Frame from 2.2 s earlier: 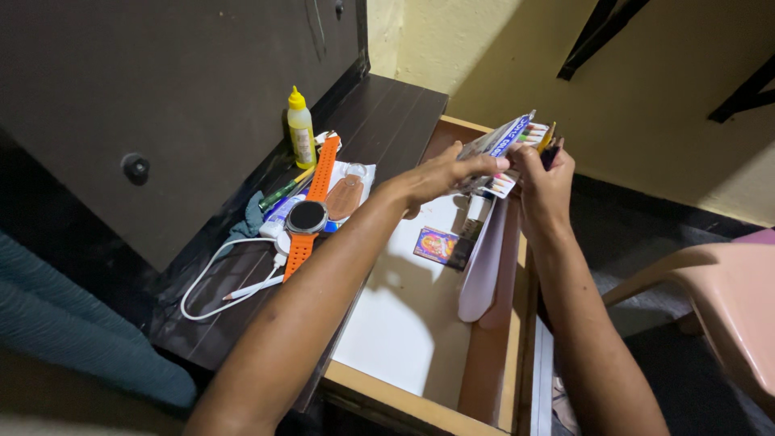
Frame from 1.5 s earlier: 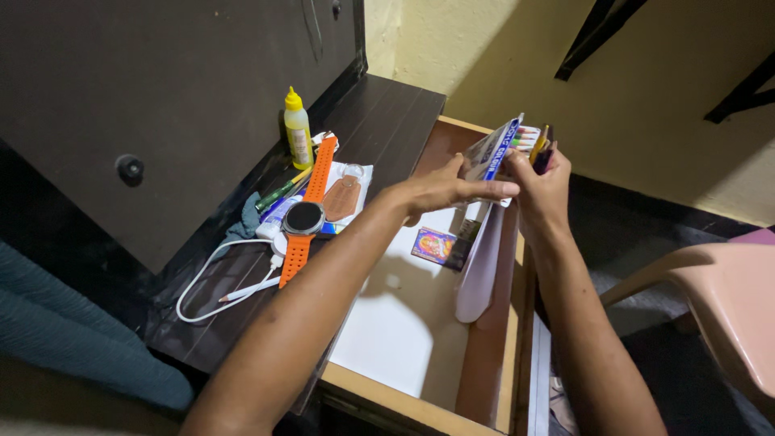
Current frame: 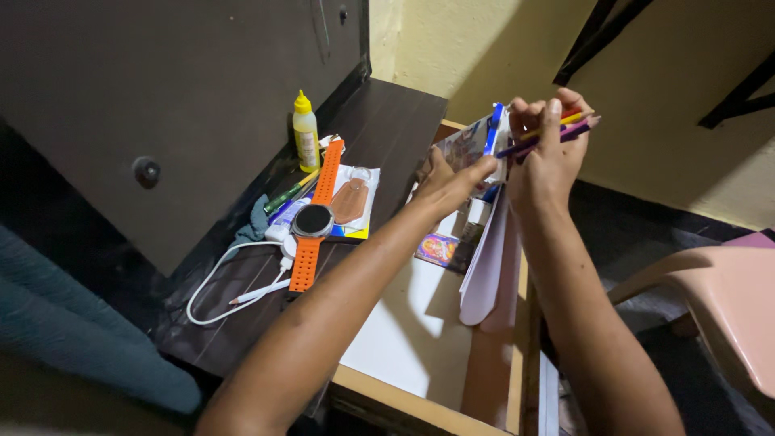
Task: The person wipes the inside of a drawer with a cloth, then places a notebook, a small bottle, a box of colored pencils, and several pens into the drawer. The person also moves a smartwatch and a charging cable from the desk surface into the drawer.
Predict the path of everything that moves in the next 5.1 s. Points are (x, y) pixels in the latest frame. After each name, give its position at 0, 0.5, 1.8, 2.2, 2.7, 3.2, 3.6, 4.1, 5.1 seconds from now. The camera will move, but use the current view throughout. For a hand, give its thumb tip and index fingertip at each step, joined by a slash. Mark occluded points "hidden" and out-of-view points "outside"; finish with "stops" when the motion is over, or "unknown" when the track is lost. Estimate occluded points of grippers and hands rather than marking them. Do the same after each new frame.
bunch of colored pencils: (551, 133) (539, 126) (520, 138) (513, 140) (518, 144) (518, 141) (532, 144) (519, 139) (520, 133)
left hand: (496, 165)/(426, 146) (497, 168)/(428, 150) (508, 183)/(432, 153) (499, 166)/(423, 151) (500, 169)/(425, 146) (501, 173)/(424, 142) (510, 187)/(431, 150) (504, 178)/(427, 150) (503, 169)/(427, 145)
right hand: (556, 101)/(562, 92) (529, 103)/(540, 96) (542, 110)/(548, 86) (537, 107)/(538, 80) (548, 119)/(540, 110) (537, 129)/(534, 124) (557, 121)/(557, 117) (537, 120)/(527, 118) (533, 137)/(538, 133)

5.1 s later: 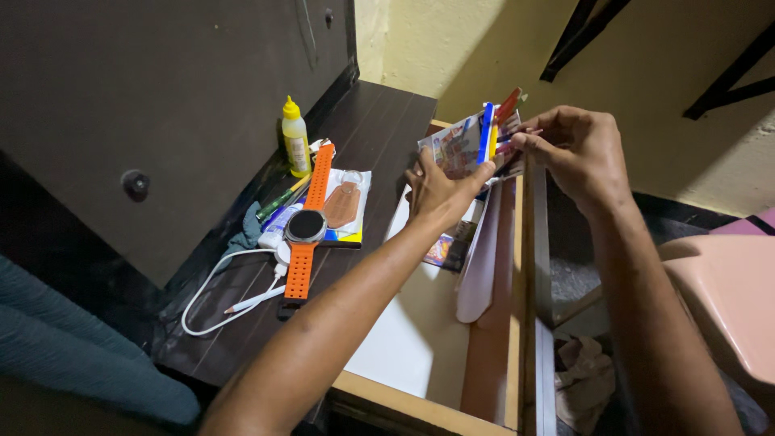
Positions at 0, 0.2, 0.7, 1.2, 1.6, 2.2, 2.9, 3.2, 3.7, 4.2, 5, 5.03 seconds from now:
right hand: (520, 137)/(525, 133) (528, 134)/(534, 131) (533, 119)/(532, 115) (529, 130)/(531, 121) (515, 141)/(509, 124) (502, 123)/(528, 107) (535, 99)/(543, 98) (521, 105)/(531, 100) (540, 97)/(543, 89) (510, 111)/(516, 107) (534, 83)/(537, 74) (537, 84)/(539, 76)

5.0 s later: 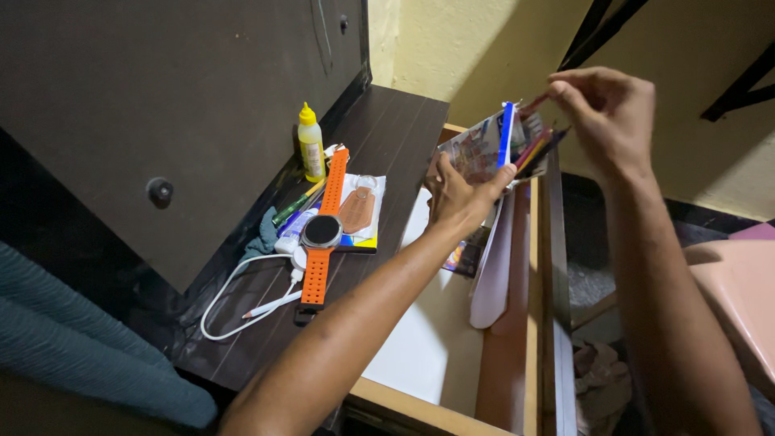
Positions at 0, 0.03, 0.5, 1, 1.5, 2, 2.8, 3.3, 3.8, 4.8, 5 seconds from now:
colored pencil box: (482, 145) (482, 145) (474, 140) (470, 140) (476, 136) (484, 138) (484, 136) (493, 134) (491, 137) (498, 145) (497, 145)
bunch of colored pencils: (533, 145) (534, 145) (519, 138) (520, 137) (521, 135) (533, 151) (532, 137) (530, 148) (526, 133) (546, 131) hidden
left hand: (514, 170)/(438, 152) (514, 170)/(438, 152) (506, 165)/(432, 151) (503, 168)/(434, 145) (505, 164)/(431, 141) (517, 171)/(446, 138) (511, 165)/(440, 141) (518, 171)/(444, 138) (518, 168)/(439, 136) (521, 179)/(444, 142) (524, 181)/(447, 140)
right hand: (554, 89)/(556, 79) (557, 89)/(559, 81) (530, 114)/(533, 96) (507, 132)/(506, 96) (585, 94)/(589, 82) (531, 106)/(545, 101) (589, 92)/(599, 81) (532, 123)/(537, 111) (552, 132)/(563, 110) (579, 120)/(583, 114) (543, 134)/(544, 128)

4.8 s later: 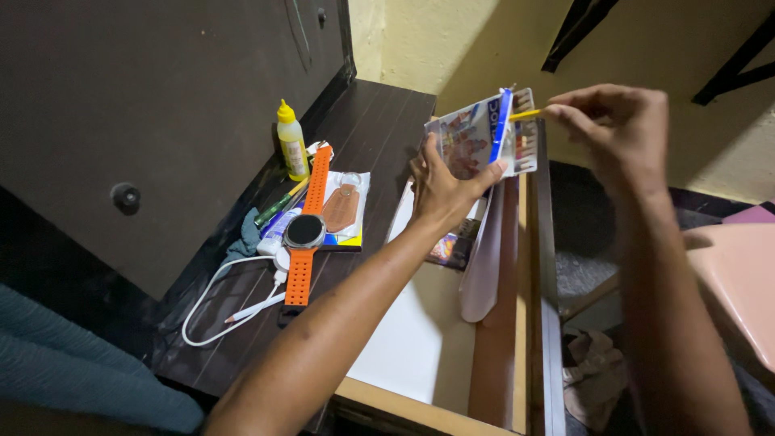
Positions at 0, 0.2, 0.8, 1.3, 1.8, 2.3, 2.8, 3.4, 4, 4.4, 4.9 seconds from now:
colored pencil box: (480, 137) (479, 137) (475, 141) (478, 182) (444, 268) (451, 253) (447, 255) (445, 265) (429, 259) stops
smartwatch with orange strap: (304, 230) (304, 230) (304, 230) (304, 230) (304, 230) (304, 230) (304, 230) (304, 230) (304, 230) (304, 230) (320, 208)
brown keychain in clear packet: (341, 206) (341, 206) (341, 206) (341, 206) (341, 206) (341, 206) (341, 206) (341, 206) (341, 206) (347, 210) (383, 210)
left hand: (502, 170)/(426, 135) (505, 172)/(429, 133) (458, 170)/(410, 129) (448, 185)/(434, 128) (443, 187)/(441, 124) (445, 182)/(437, 130) (445, 183)/(443, 149) (441, 183)/(440, 157) (655, 363)/(661, 336) (493, 239)/(475, 230) (331, 223)/(314, 189)
right hand: (556, 109)/(560, 103) (522, 124)/(523, 118) (497, 135)/(517, 103) (489, 175)/(490, 148) (430, 187)/(425, 180) (433, 189)/(427, 190) (422, 195)/(418, 191) (413, 208)/(406, 200) (362, 164)/(355, 150) (330, 194)/(348, 170) (377, 213)/(394, 173)

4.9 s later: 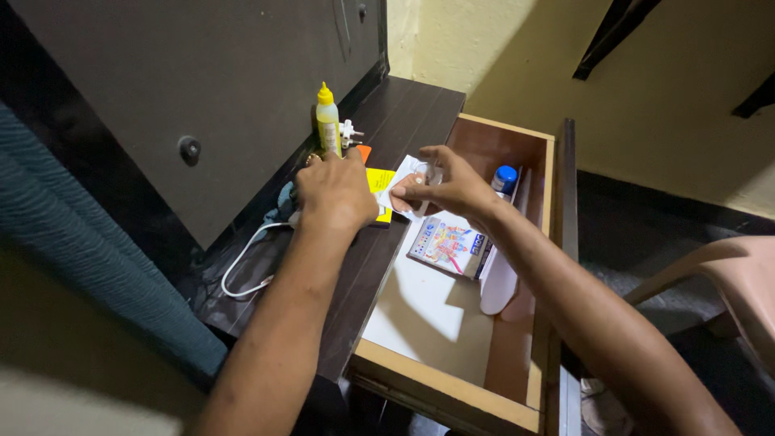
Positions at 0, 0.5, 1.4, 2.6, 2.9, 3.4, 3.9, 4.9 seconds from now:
smartwatch with orange strap: (354, 182) (363, 207) (406, 185) (406, 177) (410, 175) (426, 179) (465, 198) (453, 225)
brown keychain in clear packet: (412, 190) (401, 200) (452, 164) (445, 198) stops
flat yellow and blue box: (379, 194) (394, 225) (461, 184) stops
left hand: (362, 196)/(349, 164) (372, 175)/(359, 155) (424, 165)/(411, 154) (422, 154)/(415, 138) (439, 157)/(416, 139) (419, 151)/(422, 138) (427, 170)/(428, 153) (427, 176)/(427, 162)
right hand: (406, 192)/(424, 158) (401, 196)/(407, 182) (461, 167)/(459, 168) (462, 164)/(462, 159) (452, 151)/(459, 164) (438, 178)/(434, 180) (469, 200)/(467, 207) (463, 226)/(467, 217)

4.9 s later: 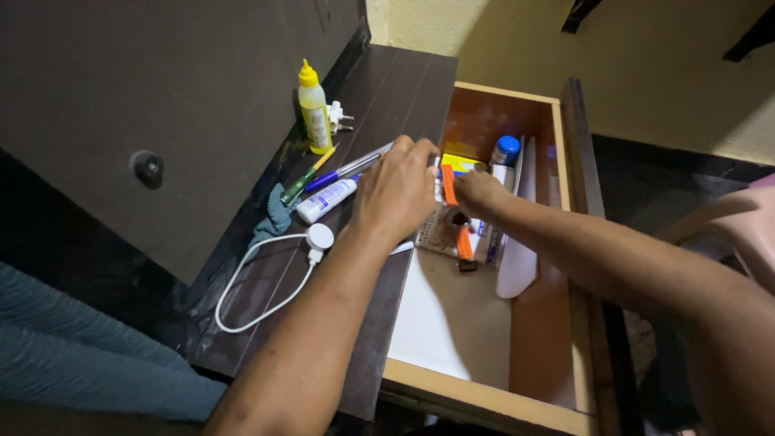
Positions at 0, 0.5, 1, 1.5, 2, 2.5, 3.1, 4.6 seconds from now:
smartwatch with orange strap: (458, 216) (461, 231) stops
white charging cable: (270, 275) (270, 275) (270, 275) (242, 302) (354, 229) (486, 221) (477, 237) (477, 252)
left hand: (433, 172)/(431, 155) (309, 121)/(321, 108) (301, 135)/(309, 122) (293, 113)/(294, 106) (311, 94)/(311, 84) (409, 159)/(416, 157) (410, 165)/(415, 168) (410, 163)/(410, 163)
right hand: (464, 212)/(467, 201) (447, 133)/(444, 132) (381, 269)/(365, 245) (334, 276)/(312, 230) (398, 214)/(389, 190) (487, 197)/(477, 195) (465, 215)/(439, 220) (488, 256)/(475, 251)

